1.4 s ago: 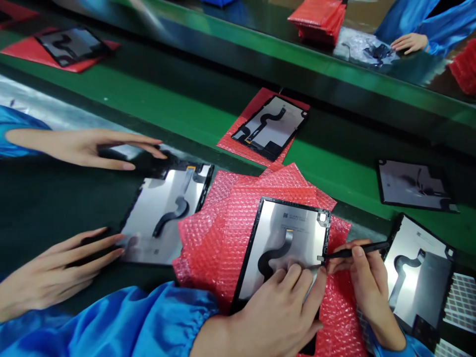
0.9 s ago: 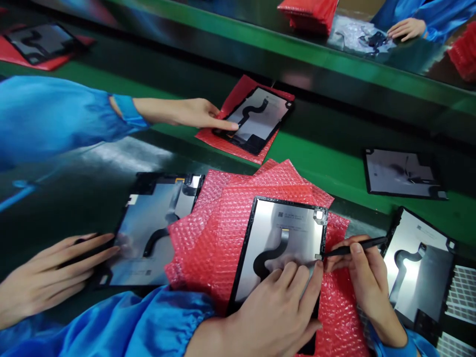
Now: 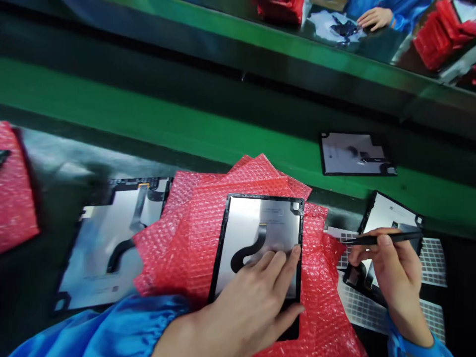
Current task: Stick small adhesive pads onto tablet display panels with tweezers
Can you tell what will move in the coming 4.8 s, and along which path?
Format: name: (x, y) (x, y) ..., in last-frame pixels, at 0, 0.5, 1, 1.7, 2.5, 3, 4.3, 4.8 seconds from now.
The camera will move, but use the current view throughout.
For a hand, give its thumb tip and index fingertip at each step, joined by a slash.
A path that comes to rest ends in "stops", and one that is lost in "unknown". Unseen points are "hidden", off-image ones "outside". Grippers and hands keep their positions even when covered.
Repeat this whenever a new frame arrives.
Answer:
black tweezers: (383, 238) (377, 275) (362, 281) (370, 276) (261, 223) (260, 218) (287, 224) (292, 220)
tablet display panel: (259, 260) (257, 251) (257, 251) (257, 251) (262, 260) (212, 254) (235, 276) (203, 341)
red bubble wrap bag: (208, 228) (208, 228) (208, 228) (208, 228) (208, 228) (208, 228) (208, 228) (202, 249)
left hand: (298, 301)/(298, 250) (329, 323)/(335, 285) (326, 324)/(321, 289) (326, 324)/(321, 291) (254, 302)/(267, 277) outside/(24, 161) (206, 247)/(211, 251) (217, 263)/(213, 252)
right hand: (377, 235)/(370, 235) (363, 272)/(357, 268) (350, 282)/(346, 273) (362, 277)/(356, 274) (248, 220)/(251, 228) (248, 213)/(253, 221) (278, 221)/(281, 221) (283, 218)/(284, 214)

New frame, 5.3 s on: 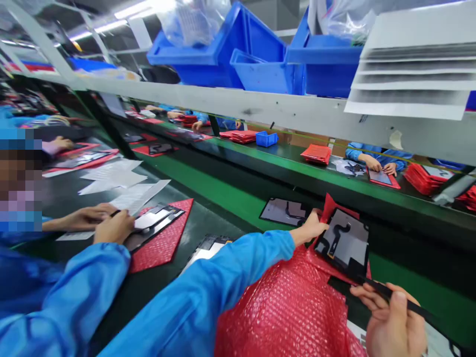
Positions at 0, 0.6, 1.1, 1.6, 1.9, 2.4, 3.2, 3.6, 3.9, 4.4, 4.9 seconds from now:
black tweezers: (394, 297) (408, 306) outside (399, 344) (394, 340) (384, 339) (382, 338) (382, 337) (396, 337) (375, 351) (373, 349)
tablet display panel: (344, 241) (324, 231) stops
tablet display panel: (285, 212) (280, 209) (273, 188) outside outside (302, 349) (300, 354) (300, 354) (300, 354) outside outside
red bubble wrap bag: (331, 248) (195, 218) stops
left hand: (333, 220)/(329, 217) (267, 205)/(263, 205) (254, 181)/(251, 174) (301, 277)/(305, 280) (335, 340)/(343, 325) outside/(358, 351) outside outside outside outside outside
right hand: (395, 288)/(388, 285) (408, 298)/(401, 294) outside (392, 339)/(387, 336) (386, 332)/(380, 333) (374, 331)/(370, 333) (373, 331)/(370, 336) (372, 330)/(369, 335) (390, 328)/(388, 335) (367, 341)/(364, 346) (365, 342)/(360, 345)

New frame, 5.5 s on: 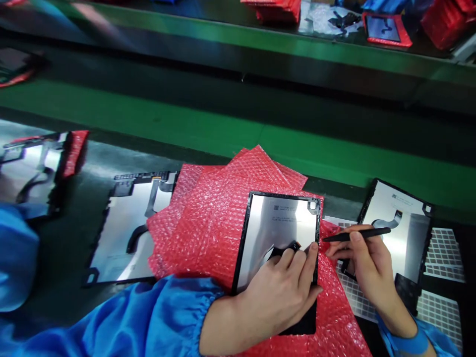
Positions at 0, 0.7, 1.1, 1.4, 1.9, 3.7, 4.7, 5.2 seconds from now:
black tweezers: (357, 235) (380, 274) (361, 278) (361, 277) (362, 273) (274, 217) (293, 219) (473, 219)
tablet display panel: (279, 258) (275, 253) (273, 252) (273, 252) (273, 252) (268, 241) (248, 287) (307, 123)
red bubble wrap bag: (231, 233) (231, 233) (231, 233) (231, 233) (231, 233) (231, 233) (220, 275) (296, 144)
left hand: (316, 284)/(315, 244) (330, 337)/(320, 294) (325, 327)/(320, 294) (327, 323)/(321, 293) (328, 323)/(318, 296) (262, 295)/(247, 280) (228, 263)/(229, 263) (293, 102)/(287, 101)
right hand: (353, 231)/(346, 233) (363, 273)/(357, 266) (346, 279)/(341, 268) (346, 278)/(342, 267) (350, 274)/(344, 267) (263, 214)/(267, 220) (292, 213)/(291, 215) outside/(462, 209)

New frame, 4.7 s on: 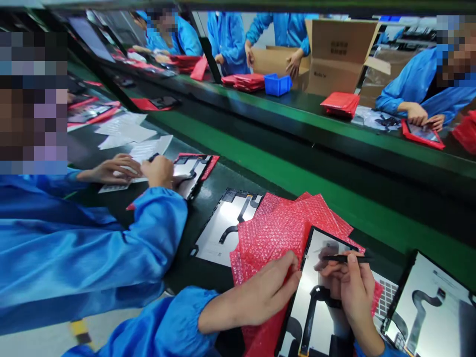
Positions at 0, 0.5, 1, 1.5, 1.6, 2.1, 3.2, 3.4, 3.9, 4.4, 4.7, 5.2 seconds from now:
black tweezers: (347, 259) outside (415, 294) (401, 287) (400, 287) (401, 287) (417, 288) (423, 285) (420, 284) (436, 286) (426, 287) (424, 285)
tablet display panel: (320, 297) (344, 186) (173, 176) stops
tablet display panel: hidden outside outside outside outside outside outside outside (433, 234) (400, 298) (330, 338) (337, 324)
red bubble wrap bag: (294, 283) (335, 198) (192, 180) stops
left hand: (299, 275)/(298, 276) (349, 172)/(343, 170) (374, 329)/(381, 290) (360, 341)/(362, 297) (360, 339)/(361, 296) (363, 339)/(360, 297) (383, 254)/(371, 254) (398, 216)/(389, 209) (405, 204)/(397, 200) (360, 198)/(358, 198) (326, 254)/(315, 245) (322, 241)/(318, 238)
right hand: (350, 253)/(343, 255) outside (410, 286)/(400, 287) (394, 280)/(387, 282) (393, 280)/(385, 282) (393, 281)/(387, 284) (420, 278)/(406, 282) (424, 279)/(407, 281) (424, 279)/(405, 278) (424, 282)/(411, 279) stops

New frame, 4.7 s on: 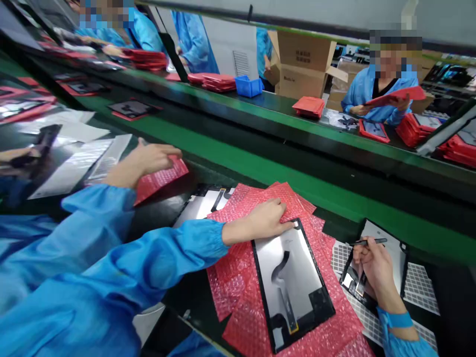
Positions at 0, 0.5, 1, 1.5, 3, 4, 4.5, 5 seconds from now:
black tweezers: (370, 242) (368, 241) (370, 243) (330, 230) (367, 263) (351, 295) (351, 294) (354, 293)
tablet display panel: (292, 284) (295, 271) (289, 258) (285, 248) (284, 243) stops
left hand: (294, 230)/(285, 225) (289, 218)/(287, 217) unknown
right hand: (367, 239)/(362, 240) (368, 239)/(362, 239) (366, 240)/(361, 242) (329, 225)/(326, 230) (357, 259)/(354, 260) (340, 295)/(336, 287) (341, 294)/(337, 288) (343, 292)/(340, 290)

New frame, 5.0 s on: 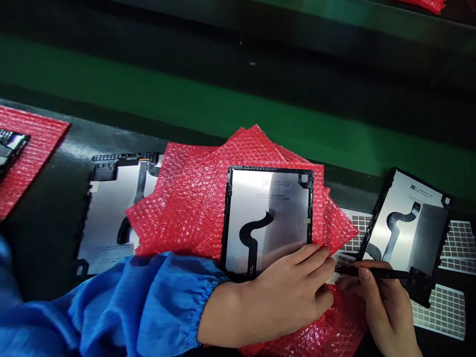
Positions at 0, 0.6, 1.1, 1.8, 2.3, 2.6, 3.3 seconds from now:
black tweezers: (373, 272) (369, 245) (271, 189) (270, 188) (281, 187) (304, 186) outside
tablet display panel: (268, 230) (273, 239) (279, 227) (284, 223) (268, 240) (274, 241) (326, 122)
red bubble wrap bag: (264, 230) (264, 230) (264, 230) (264, 230) (264, 230) (265, 249) (322, 150)
left hand: (323, 296)/(318, 289) (271, 311)/(281, 288) (272, 265)/(276, 240) (267, 262)/(273, 243) (221, 231)/(217, 235) (230, 224)/(240, 224) (325, 94)/(304, 56)
right hand: (358, 272)/(353, 266) (359, 236)/(349, 240) (259, 184)/(264, 194) (258, 185)/(265, 193) (274, 179)/(273, 188) (303, 179)/(296, 185) outside

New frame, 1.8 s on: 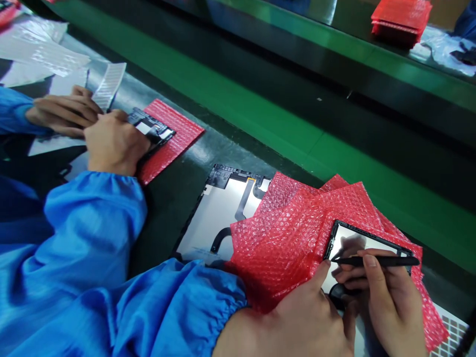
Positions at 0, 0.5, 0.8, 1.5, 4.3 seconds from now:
black tweezers: (376, 261) (392, 267) (428, 283) hidden (468, 338)
tablet display panel: (364, 293) (349, 307) (354, 310) (407, 189) hidden
tablet display panel: outside outside outside outside (353, 337)
red bubble wrap bag: (357, 288) (357, 288) (349, 322) (403, 219) hidden
left hand: (342, 332)/(351, 312) (312, 283)/(304, 283) (333, 285)/(336, 284) (440, 182)/(420, 139) (342, 284)/(308, 261)
right hand: (367, 254)/(357, 256) (392, 259)/(374, 258) (441, 283)/(407, 270) unknown

